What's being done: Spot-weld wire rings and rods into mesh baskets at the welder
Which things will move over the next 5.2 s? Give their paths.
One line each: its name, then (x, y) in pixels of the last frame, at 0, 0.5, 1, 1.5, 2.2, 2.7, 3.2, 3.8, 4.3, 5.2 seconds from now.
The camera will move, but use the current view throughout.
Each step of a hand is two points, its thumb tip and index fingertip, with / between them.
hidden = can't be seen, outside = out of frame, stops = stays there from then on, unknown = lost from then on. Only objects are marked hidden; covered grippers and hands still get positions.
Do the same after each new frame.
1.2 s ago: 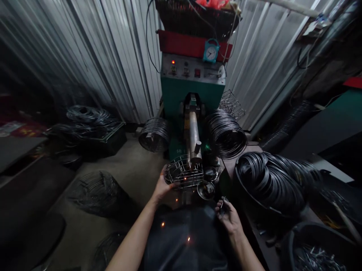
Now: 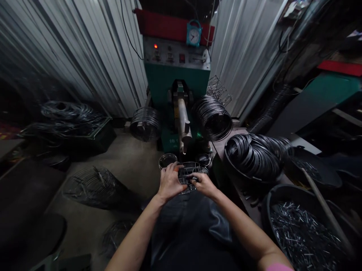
round wire mesh basket: (188, 178) (187, 174) (184, 168) (184, 165) (183, 159) (181, 158) (179, 158) (181, 172) (187, 177) (183, 170)
round wire grid basket frame: (188, 178) (187, 174) (184, 168) (184, 165) (183, 159) (181, 158) (179, 158) (181, 172) (187, 177) (183, 170)
left hand: (183, 184)/(183, 167) (181, 179)/(181, 163) (178, 170)/(179, 156) (181, 163)/(180, 152) (180, 157)/(178, 146) unknown
right hand: (190, 180)/(185, 179) (192, 181)/(184, 178) (190, 173)/(182, 170) (190, 165)/(183, 163) (201, 184)/(201, 183) (206, 184)/(208, 183) (212, 181)/(212, 180) (206, 190)/(205, 185) (192, 180)/(188, 177) (189, 176)/(183, 173)

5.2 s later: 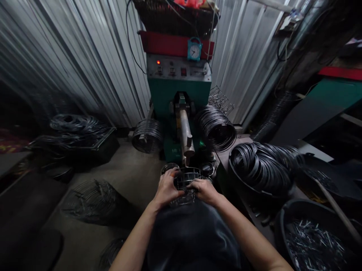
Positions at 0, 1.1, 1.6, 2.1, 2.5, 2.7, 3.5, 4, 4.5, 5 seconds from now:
round wire mesh basket: (186, 184) (186, 173) (184, 172) (179, 171) (179, 189) (184, 193) (187, 191) (186, 185) (187, 179) (186, 172)
round wire grid basket frame: (186, 184) (186, 173) (184, 172) (179, 171) (179, 189) (184, 193) (187, 191) (186, 185) (187, 179) (186, 172)
left hand: (182, 190)/(181, 173) (182, 173)/(177, 160) (182, 170)/(176, 158) (175, 179)/(163, 166) (173, 198)/(164, 176) (180, 205)/(178, 184) (182, 198)/(181, 181) (181, 188)/(181, 173) (183, 178)/(180, 166) (182, 170)/(178, 159)
right hand: (193, 192)/(186, 188) (207, 190)/(208, 190) (214, 193)/(215, 193) (211, 205)/(210, 205) (197, 207)/(196, 198) (191, 199)/(190, 193) (190, 198)/(184, 194) (193, 190)/(185, 187) (192, 180)/(185, 177) (204, 192)/(202, 192)

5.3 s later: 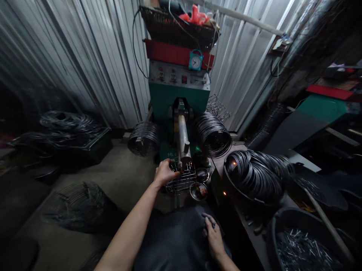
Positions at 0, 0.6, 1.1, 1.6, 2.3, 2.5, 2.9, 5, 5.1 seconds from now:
round wire mesh basket: (182, 175) (185, 186) (180, 184) (179, 183) outside outside outside hidden hidden
round wire grid basket frame: (182, 175) (184, 185) (179, 186) (183, 186) (163, 186) (164, 192) (167, 192) hidden hidden
left hand: (178, 173)/(173, 163) (179, 186)/(177, 173) (179, 166)/(174, 170) (163, 174)/(165, 172) outside outside outside unknown
right hand: (206, 218)/(202, 216) (208, 223)/(203, 225) (189, 167)/(188, 168) (188, 161)/(190, 164) (170, 180)/(174, 186) (160, 187)/(166, 189) (158, 190)/(167, 192) (240, 154)/(238, 159) (238, 150)/(238, 156)

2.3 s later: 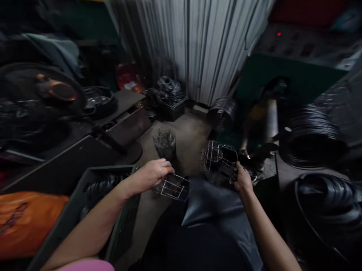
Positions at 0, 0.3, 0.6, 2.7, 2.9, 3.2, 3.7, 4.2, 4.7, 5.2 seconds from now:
round wire mesh basket: (172, 187) (157, 189) (152, 179) hidden hidden hidden hidden hidden hidden (167, 188)
round wire grid basket frame: (219, 162) (219, 166) (222, 168) hidden hidden hidden (219, 199) stops
thin wire ring: hidden hidden hidden (343, 201) (348, 197) (309, 188) (294, 174) (315, 196) outside (228, 203)
thin wire ring: hidden hidden hidden hidden hidden hidden (217, 123) (215, 128) (194, 121) (210, 200)
left hand: (167, 175)/(174, 178) (152, 187)/(156, 188) (151, 181)/(154, 180) unknown
right hand: (236, 160)/(235, 167) (227, 160)/(229, 166) (226, 162)/(230, 168) (356, 184)/(345, 189) (361, 178)/(352, 184) (321, 177)/(312, 186) (304, 164)/(298, 170) (348, 183)/(336, 184) outside (253, 195)/(254, 198)

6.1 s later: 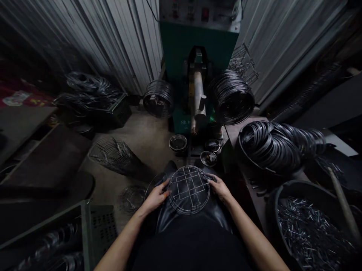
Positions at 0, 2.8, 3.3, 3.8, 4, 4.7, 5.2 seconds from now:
thin wire ring: (189, 190) hidden (190, 193) (186, 193) (186, 193) (187, 198) (189, 194)
thin wire ring: (187, 190) hidden (188, 192) (168, 193) (166, 192) (165, 168) (189, 189)

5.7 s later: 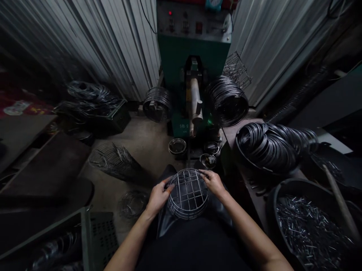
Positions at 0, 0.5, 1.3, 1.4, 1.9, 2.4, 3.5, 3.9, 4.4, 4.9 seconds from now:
round wire grid basket frame: (187, 193) (189, 192) (188, 193) (190, 192) (189, 192) (190, 198) (194, 157) (194, 156) (192, 150) (190, 149)
thin wire ring: (187, 195) (189, 194) (188, 194) (190, 194) (189, 193) (190, 200) (194, 157) (194, 156) (192, 149) (190, 147)
thin wire ring: (187, 193) (189, 192) (188, 193) (190, 192) (189, 192) (190, 198) (194, 158) (194, 157) (192, 151) (190, 149)
left hand: (173, 184)/(173, 177) (175, 186)/(174, 176) (178, 204)/(173, 175) (176, 185)/(171, 164) (197, 170)/(189, 176) (190, 185)/(189, 171) (188, 164)/(188, 148) (187, 161)/(187, 147) (187, 152)/(188, 139) (190, 147)/(189, 136)
right hand: (201, 175)/(198, 171) (202, 178)/(199, 171) (208, 176)/(206, 171) (214, 170)/(212, 165) (221, 169)/(222, 170) (218, 178)/(218, 177) (196, 165)/(191, 161) (194, 162)/(191, 160) (195, 154)/(191, 152) (198, 148)/(192, 147)

